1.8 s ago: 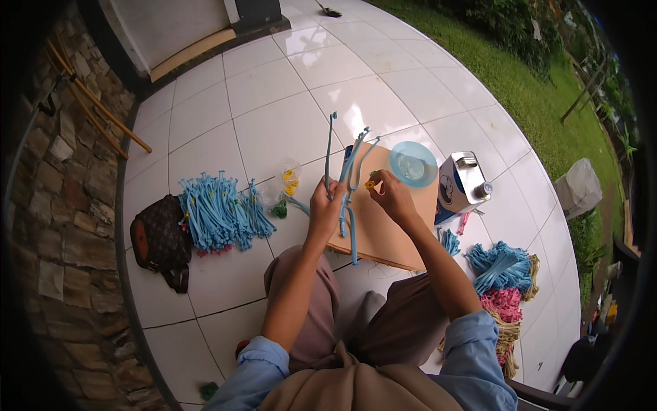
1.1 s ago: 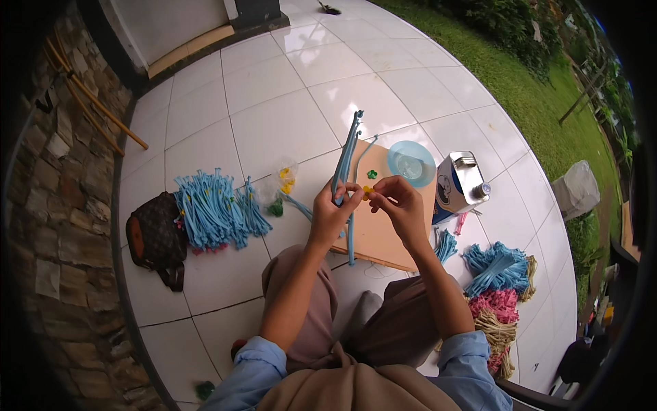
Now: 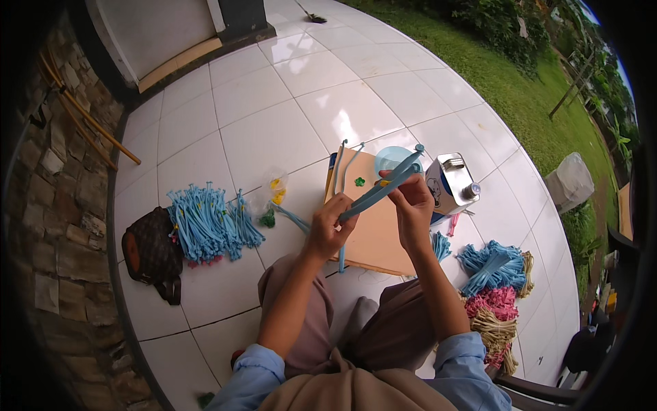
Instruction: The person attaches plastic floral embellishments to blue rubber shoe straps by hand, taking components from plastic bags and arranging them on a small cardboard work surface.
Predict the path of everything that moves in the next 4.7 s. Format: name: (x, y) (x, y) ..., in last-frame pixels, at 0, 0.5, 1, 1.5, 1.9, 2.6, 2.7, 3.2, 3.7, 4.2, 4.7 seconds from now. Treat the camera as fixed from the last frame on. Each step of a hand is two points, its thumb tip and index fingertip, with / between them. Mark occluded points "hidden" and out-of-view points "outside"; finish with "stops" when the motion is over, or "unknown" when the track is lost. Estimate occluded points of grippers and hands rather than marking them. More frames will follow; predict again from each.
pair of blue rubber shoe straps: (368, 198) (360, 197) (340, 201) (343, 202) (345, 199) (347, 201) (348, 201) (325, 180) (344, 223) (353, 204) (350, 221)
yellow plastic flower: (383, 183) (397, 183) (374, 190) (361, 191) (363, 191) (346, 165) (343, 162) (329, 141) hidden hidden hidden
left hand: (358, 212)/(353, 219) (351, 203)/(333, 203) (350, 199)/(332, 204) (353, 198)/(336, 206) (353, 200)/(336, 206) (352, 199)/(337, 207) (352, 198)/(337, 205) (320, 160)/(321, 148) (314, 203)/(295, 177) (347, 216)/(357, 196) (341, 215)/(349, 219)
right hand: (386, 190)/(393, 185) (394, 188)/(402, 184) (376, 194)/(382, 190) (364, 194)/(371, 192) (363, 194)/(372, 194) (360, 188)/(363, 194) (362, 186)/(364, 193) (342, 229)/(347, 205) (350, 221)/(354, 207) (372, 229)/(357, 201) (381, 209)/(376, 191)

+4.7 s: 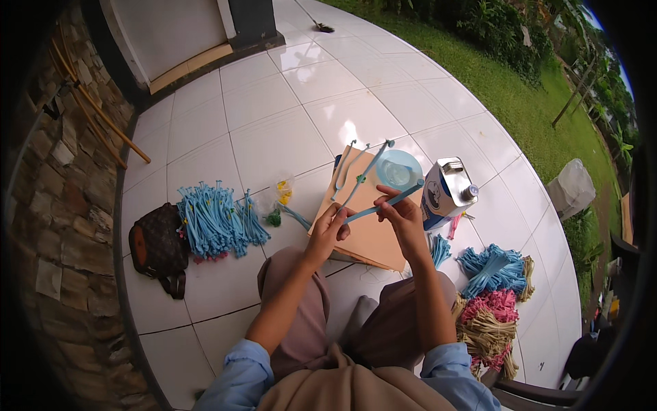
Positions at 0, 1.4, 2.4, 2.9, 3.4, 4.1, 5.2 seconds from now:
pair of blue rubber shoe straps: (354, 215) (343, 212) (336, 206) (337, 208) (344, 207) (348, 209) (342, 222)
green plastic flower: (361, 179) (361, 179) (363, 183) (360, 193) (353, 198) (348, 201) (347, 212)
left hand: (345, 209)/(353, 214) (339, 206)/(348, 223) (334, 205)/(343, 218) (333, 205)/(345, 217) (340, 207)/(348, 221) (344, 208)/(351, 220) (343, 235)/(347, 223)
right hand: (382, 203)/(379, 187) (363, 209)/(358, 200) (366, 185)/(365, 178) (365, 192)/(362, 189) (360, 199)/(359, 196) (353, 201)/(355, 202) (351, 198)/(363, 190)

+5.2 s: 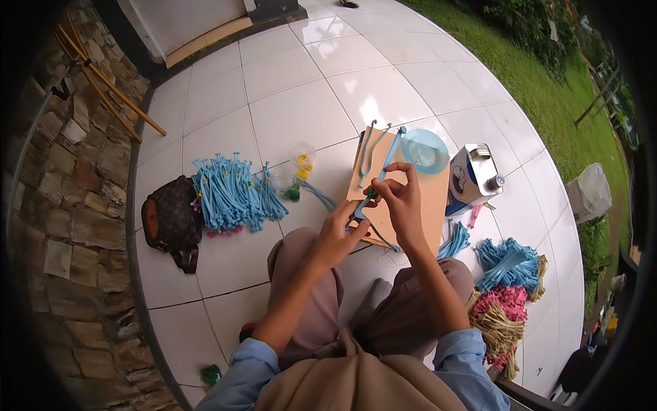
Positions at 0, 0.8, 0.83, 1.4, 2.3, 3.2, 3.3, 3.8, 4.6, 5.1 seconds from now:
pair of blue rubber shoe straps: (364, 202) (279, 155) (276, 157) (269, 195) stops
yellow plastic flower: hidden (274, 154) (268, 154) (270, 180) (270, 180) (270, 180) (270, 180) hidden hidden hidden
green plastic flower: (371, 192) (282, 151) (279, 150) (263, 186) hidden hidden hidden hidden hidden hidden
clear bag of green flowers: (287, 185) (287, 185) (287, 185) (287, 185) (301, 204) (412, 152) (419, 164) (394, 197) (393, 187) (284, 178)
green plastic flower: hidden hidden hidden hidden hidden hidden hidden (415, 183) (426, 204) (426, 204)
left hand: (365, 216)/(369, 204) (255, 114)/(243, 98) (252, 113)/(239, 99) (267, 204)/(259, 196) (303, 216)/(300, 212) (402, 163)/(387, 142) (407, 173)/(395, 154) (386, 192)/(380, 168) (377, 175)/(375, 161) (281, 190)/(273, 170)
right hand: (376, 177)/(389, 169) (269, 195)/(282, 155) (265, 192)/(276, 157) (275, 215)/(272, 198) (314, 209)/(311, 198) (420, 167)/(424, 156) (419, 181)/(426, 171) (416, 187)/(421, 184) (422, 185)/(426, 176) (297, 180)/(301, 162)

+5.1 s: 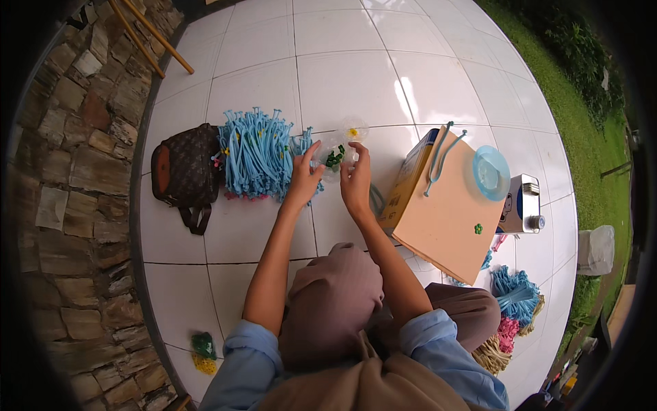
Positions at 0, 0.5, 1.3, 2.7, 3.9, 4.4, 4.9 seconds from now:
clear bag of yellow flowers: (353, 132) (351, 137) (371, 135) (489, 200) (450, 186) (372, 150) (344, 141)
left hand: (326, 169)/(321, 143) (330, 148)/(325, 130) (361, 140)/(343, 111) (487, 198)/(474, 192) (453, 173)/(436, 163) (363, 136)/(346, 128) (339, 151)/(335, 135)
right hand: (349, 163)/(358, 144) (346, 152)/(352, 134) (374, 188)/(377, 167) (487, 218)/(496, 209) (461, 213)/(465, 215) (378, 163)/(402, 137) (348, 160)/(352, 144)

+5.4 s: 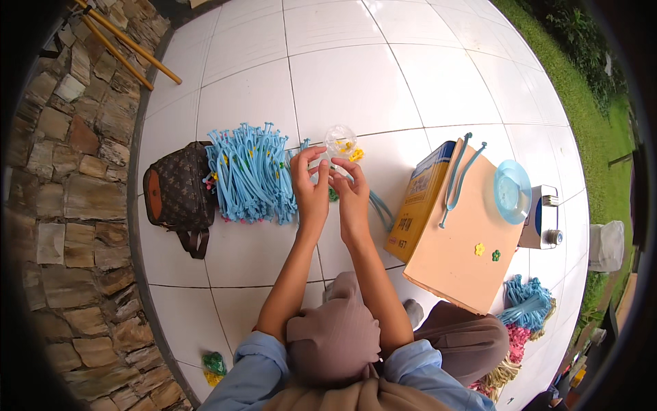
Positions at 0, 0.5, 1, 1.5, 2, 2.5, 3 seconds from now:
yellow plastic flower: (479, 249) (479, 249) (468, 233) (502, 217) (489, 208) (503, 201) (514, 203)
left hand: (325, 162)/(322, 149) (538, 223)/(540, 210) (463, 227)/(462, 218) (491, 211)/(490, 204) (481, 198)/(481, 192) (492, 197)/(497, 184) (503, 198)/(506, 184)
right hand: (339, 178)/(337, 161) (552, 215)/(550, 201) (473, 232)/(473, 223) (508, 213)/(510, 203) (490, 208)/(497, 194) (519, 212)/(522, 201) (520, 224)/(520, 209)

